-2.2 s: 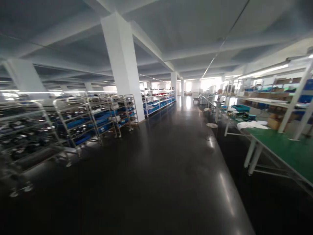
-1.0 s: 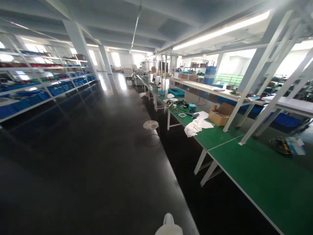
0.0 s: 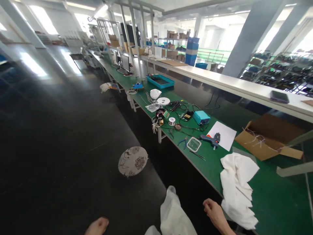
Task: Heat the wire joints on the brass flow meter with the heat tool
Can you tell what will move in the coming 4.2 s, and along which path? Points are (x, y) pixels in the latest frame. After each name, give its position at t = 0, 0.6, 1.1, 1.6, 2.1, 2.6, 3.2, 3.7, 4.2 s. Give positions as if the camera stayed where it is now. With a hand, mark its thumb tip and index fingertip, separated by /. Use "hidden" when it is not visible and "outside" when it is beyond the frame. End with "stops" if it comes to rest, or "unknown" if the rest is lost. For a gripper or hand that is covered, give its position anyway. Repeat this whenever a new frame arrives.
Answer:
left hand: (114, 210)/(111, 216) (159, 123)/(159, 126) (165, 130)/(164, 130) (155, 129)/(156, 130) (151, 106)/(153, 107) (153, 107)/(153, 110) (158, 107)/(157, 109) (156, 108)/(155, 108) (151, 108)/(152, 109)
right hand: (202, 199)/(203, 203) (198, 142)/(198, 144) unknown

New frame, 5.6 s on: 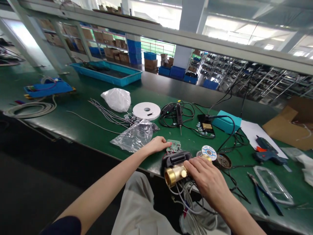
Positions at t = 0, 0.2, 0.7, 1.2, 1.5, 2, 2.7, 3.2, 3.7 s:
brass flow meter with black housing and cables: (183, 168) (184, 168) (179, 158) (180, 156) stops
left hand: (173, 145)/(168, 147) (174, 144)/(170, 144) (170, 136)/(169, 133) (166, 179)/(165, 170) (171, 181)/(173, 175) (179, 190)/(185, 181) (177, 195)/(183, 182) (174, 191)/(182, 179) (173, 189)/(183, 178)
right hand: (192, 171)/(184, 165) (192, 171)/(184, 166) (184, 158)/(181, 156) (187, 159)/(183, 153) (192, 187)/(190, 184) (190, 178)/(186, 166) (187, 185)/(182, 178) (189, 188)/(182, 179) (187, 188)/(181, 180)

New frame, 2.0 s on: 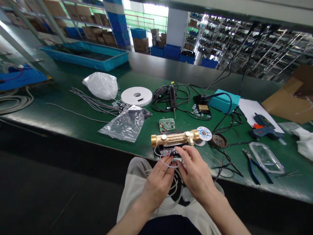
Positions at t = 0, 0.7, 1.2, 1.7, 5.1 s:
right hand: (181, 161)/(176, 149) (179, 167)/(174, 161) (180, 169)/(174, 162) (179, 169)/(173, 163) (147, 83)/(149, 83)

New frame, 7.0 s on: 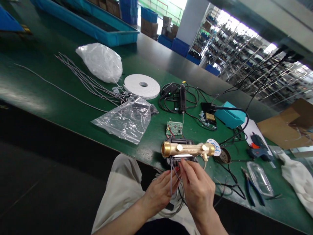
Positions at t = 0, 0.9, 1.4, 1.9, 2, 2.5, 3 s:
left hand: (171, 186)/(182, 179) (172, 185)/(181, 179) (168, 185)/(179, 179) (171, 179)/(181, 167) (171, 178)/(180, 167) (173, 177)/(180, 166) (175, 176)/(181, 166)
right hand: (185, 169)/(182, 161) (186, 181)/(180, 166) (184, 182)/(179, 165) (190, 184)/(183, 166) (191, 184)/(186, 168) (191, 182)/(185, 172) (193, 179)/(185, 171)

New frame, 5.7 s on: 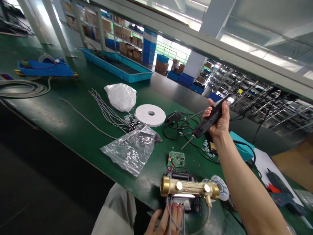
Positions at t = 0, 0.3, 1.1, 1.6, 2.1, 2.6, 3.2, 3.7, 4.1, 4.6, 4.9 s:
black corded electric screwdriver: (211, 117) (203, 122) (194, 121) (231, 131) outside outside outside outside outside outside outside
left hand: (176, 221)/(182, 209) (176, 224)/(181, 209) (173, 225)/(180, 210) outside/(182, 213) outside/(184, 213) outside/(185, 215) outside/(185, 214) outside/(184, 212) stops
right hand: (224, 101)/(210, 101) (207, 108)/(206, 106) (188, 119)/(191, 115) (225, 123)/(229, 116) outside outside outside/(291, 231) outside/(295, 230) outside/(299, 230) stops

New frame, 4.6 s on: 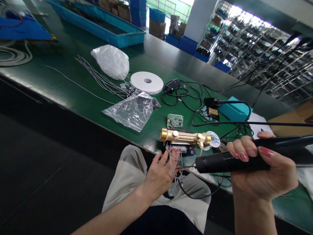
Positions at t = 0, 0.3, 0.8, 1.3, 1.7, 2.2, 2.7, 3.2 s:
black corded electric screwdriver: (254, 157) (254, 157) (259, 155) (252, 140) (247, 139) (238, 122) (232, 120) (232, 117)
right hand: (263, 154)/(265, 140) (264, 154)/(264, 139) (273, 152)/(274, 137) (250, 136)/(260, 123) (242, 135)/(252, 122) (230, 125)/(221, 110) (234, 116)/(221, 107) (206, 121)/(213, 112)

